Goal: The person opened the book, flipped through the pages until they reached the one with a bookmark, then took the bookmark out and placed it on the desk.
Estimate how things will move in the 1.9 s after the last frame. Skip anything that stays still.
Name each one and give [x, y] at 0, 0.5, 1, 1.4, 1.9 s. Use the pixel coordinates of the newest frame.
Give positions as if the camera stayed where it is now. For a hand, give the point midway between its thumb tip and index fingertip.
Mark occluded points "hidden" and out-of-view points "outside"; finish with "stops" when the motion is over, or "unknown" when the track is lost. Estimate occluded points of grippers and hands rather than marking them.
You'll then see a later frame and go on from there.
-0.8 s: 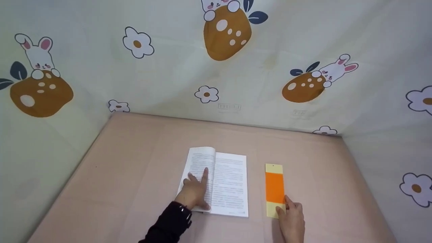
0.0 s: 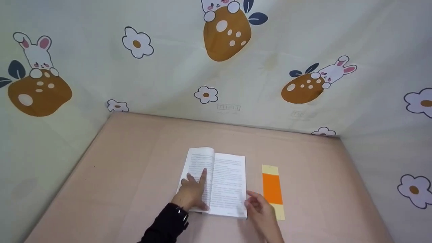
paperback book with palm tree cover: [214, 183] [215, 182] [225, 183] stops
left hand: [204, 191] [199, 187] [210, 178] [239, 201] [234, 210]
right hand: [244, 198] [229, 203] [236, 192] [242, 187] [237, 197]

